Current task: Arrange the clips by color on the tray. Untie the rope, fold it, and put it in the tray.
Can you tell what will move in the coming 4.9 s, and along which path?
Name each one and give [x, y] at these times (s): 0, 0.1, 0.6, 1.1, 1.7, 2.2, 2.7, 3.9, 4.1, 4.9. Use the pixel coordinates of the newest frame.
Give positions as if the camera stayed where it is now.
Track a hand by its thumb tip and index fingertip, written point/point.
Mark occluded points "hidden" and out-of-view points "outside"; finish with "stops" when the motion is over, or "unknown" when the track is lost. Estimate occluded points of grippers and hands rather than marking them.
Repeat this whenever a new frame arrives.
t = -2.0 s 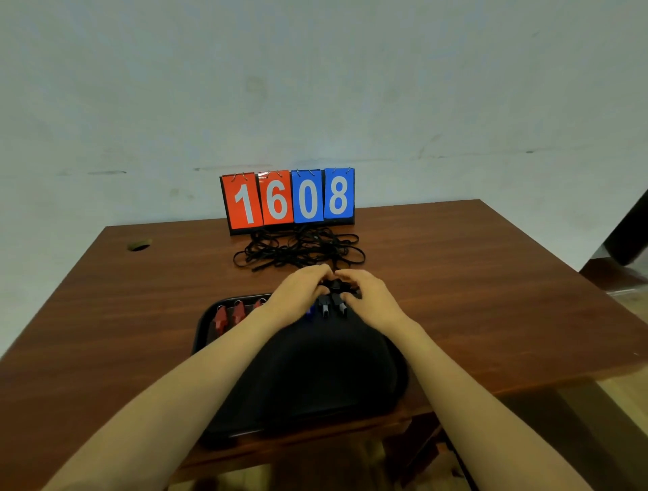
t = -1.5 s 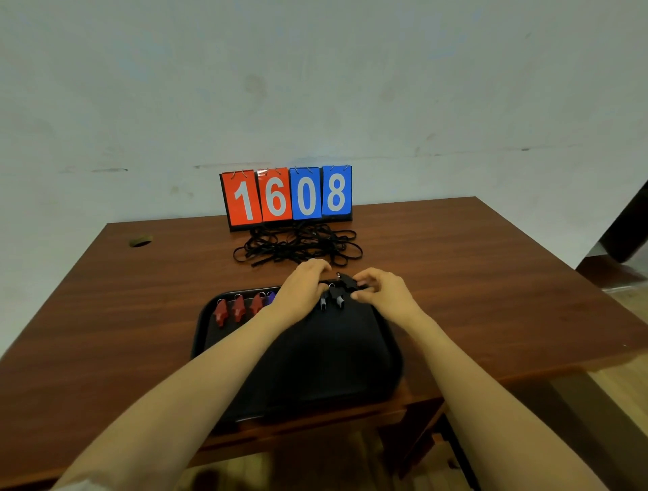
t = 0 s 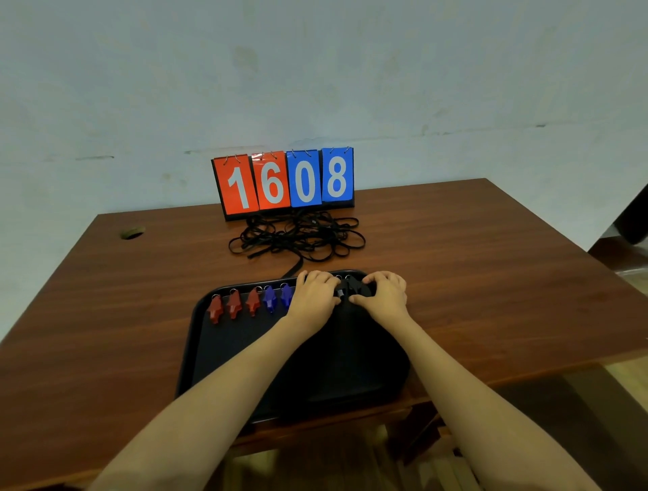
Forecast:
tangled bunch of black cords: [298, 235] [298, 235] [298, 235] [301, 238] [297, 212] [295, 219] [296, 225] [299, 225] [299, 225] [300, 231]
black lanyard rope: hidden hidden hidden hidden hidden [300, 153] [300, 141] [311, 135] [301, 126] [309, 153]
left hand: [338, 294]/[339, 275] [334, 292]/[335, 272] [292, 246]/[291, 238] [301, 238]/[299, 232] [287, 173]/[291, 171] [276, 223]/[262, 181] [274, 153]/[278, 162] [310, 155]/[314, 158] [307, 140]/[298, 123] [294, 170]/[295, 177]
right hand: [351, 294]/[364, 281] [352, 289]/[362, 276] [337, 235]/[330, 231] [318, 234]/[320, 235] [300, 185]/[301, 192] [310, 133]/[304, 137] [337, 132]/[328, 137] [329, 105]/[314, 100] [327, 86]/[310, 78] [295, 183]/[316, 146]

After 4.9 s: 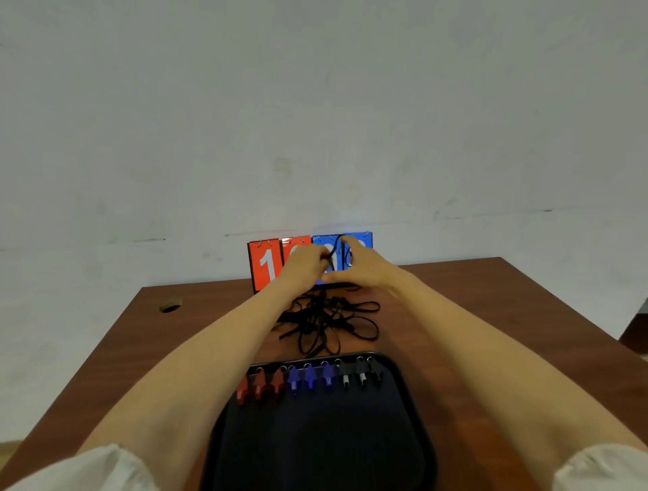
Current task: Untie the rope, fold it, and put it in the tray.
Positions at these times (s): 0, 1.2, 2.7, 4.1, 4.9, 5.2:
tangled bunch of black cords: [326, 316] [323, 304] [324, 308] [304, 291] [297, 298] [298, 289]
black lanyard rope: [335, 248] [349, 266] [336, 259] [328, 258] [323, 244] [328, 240]
left hand: [322, 262]/[323, 268] [310, 274]/[309, 269] [296, 307]/[289, 288] [305, 240]/[313, 245] [288, 255]/[296, 256] [285, 239]/[291, 240]
right hand: [324, 275]/[341, 240] [346, 271]/[350, 286] [342, 251]/[339, 263] [339, 256]/[340, 262] [344, 230]/[338, 229] [346, 231]/[343, 229]

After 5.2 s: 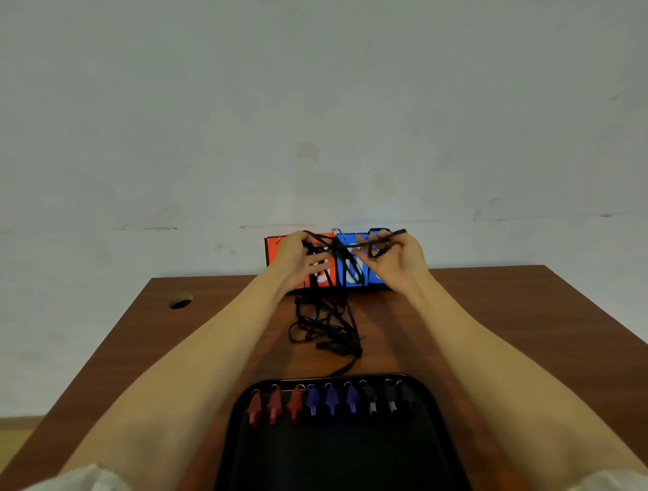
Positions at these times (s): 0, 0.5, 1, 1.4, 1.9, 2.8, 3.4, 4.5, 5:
tangled bunch of black cords: [326, 306] [319, 318] [326, 334] [325, 336] [316, 327] [313, 333] [306, 334] stops
black lanyard rope: [361, 246] [359, 257] [385, 279] [371, 260] [369, 267] [341, 243] [347, 248] [338, 464] outside
left hand: [310, 242]/[318, 244] [269, 261]/[278, 261] [333, 311]/[328, 277] [353, 296]/[350, 282] [299, 242]/[304, 234] [328, 262]/[319, 272] [362, 233]/[370, 248] [245, 458]/[248, 463] [238, 484]/[240, 483]
right hand: [383, 236]/[380, 235] [403, 250]/[394, 256] [383, 235]/[374, 242] [395, 210]/[391, 219] [401, 280]/[394, 292] [386, 187]/[372, 205] [401, 102]/[414, 174] [430, 449]/[460, 467] [430, 478]/outside

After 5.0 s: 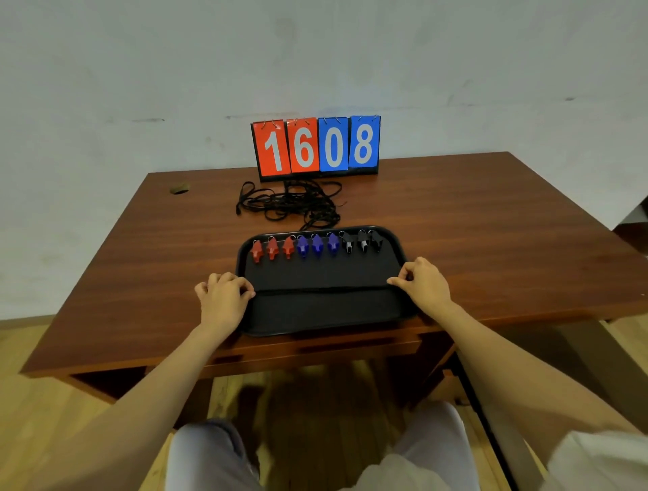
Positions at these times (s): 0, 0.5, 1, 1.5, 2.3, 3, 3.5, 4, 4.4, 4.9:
black lanyard rope: hidden hidden hidden hidden hidden [325, 191] [322, 129] [312, 62] [317, 96] [320, 228]
left hand: [250, 287]/[251, 289] [257, 293]/[260, 286] [249, 292]/[252, 293] [251, 302]/[250, 290] [308, 202]/[305, 196] [307, 213]/[312, 200] [326, 130]/[329, 137] [280, 80]/[284, 87] [240, 115]/[249, 115] [250, 236]/[253, 240]
right hand: [387, 278]/[402, 284] [395, 282]/[396, 282] [398, 280]/[398, 280] [398, 285]/[398, 277] [337, 192]/[336, 183] [344, 185]/[345, 191] [338, 102]/[337, 106] [398, 6]/[394, 7] [420, 62]/[417, 67] [411, 213]/[408, 219]

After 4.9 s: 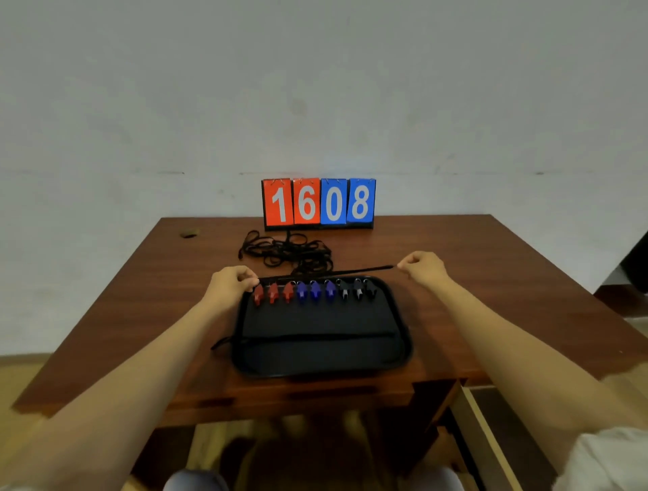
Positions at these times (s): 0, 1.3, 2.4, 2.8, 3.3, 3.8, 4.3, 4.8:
black lanyard rope: [319, 274] [323, 336] stops
black lanyard rope: hidden hidden hidden hidden [313, 252] [309, 237] [308, 181] [316, 149]
left hand: [255, 279]/[257, 282] [260, 338]/[259, 319] [293, 302]/[287, 290] [282, 246]/[281, 245] [300, 250]/[301, 245] [295, 257]/[293, 252] [309, 184]/[310, 191] [280, 180]/[280, 185]
right hand: [401, 265]/[399, 270] [389, 337]/[385, 324] [341, 295]/[339, 284] [322, 239]/[321, 235] [317, 251]/[319, 250] [325, 221]/[323, 222] [329, 152]/[329, 153] [380, 110]/[380, 110]

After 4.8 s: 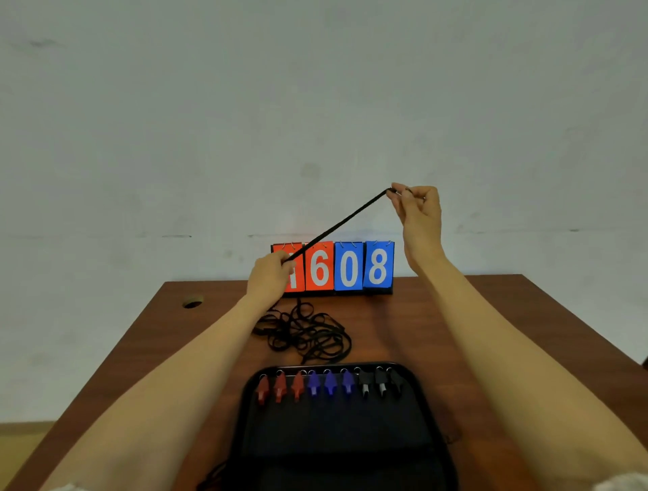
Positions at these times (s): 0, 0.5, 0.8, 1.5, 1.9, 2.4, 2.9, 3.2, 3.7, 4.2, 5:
black lanyard rope: [332, 229] [324, 276] [328, 343] [351, 443] [353, 439] [347, 444] [343, 445] [335, 447] stops
black lanyard rope: hidden hidden hidden hidden hidden hidden hidden hidden hidden [308, 353] [325, 283]
left hand: [291, 260]/[291, 264] [253, 285]/[255, 279] [246, 346]/[249, 345] [272, 441]/[268, 446] [274, 433]/[270, 437] [283, 449]/[281, 433] [272, 457]/[277, 440] [286, 459]/[288, 425] [306, 352]/[304, 338] [290, 349]/[298, 338] [332, 285]/[333, 289]
right hand: [405, 192]/[406, 193] [421, 260]/[418, 261] [425, 327]/[422, 330] [448, 429]/[453, 441] [448, 425]/[453, 439] [419, 441]/[407, 424] [423, 451]/[415, 436] [403, 449]/[396, 425] [341, 347]/[336, 332] [310, 356]/[303, 355] [325, 245]/[324, 245]

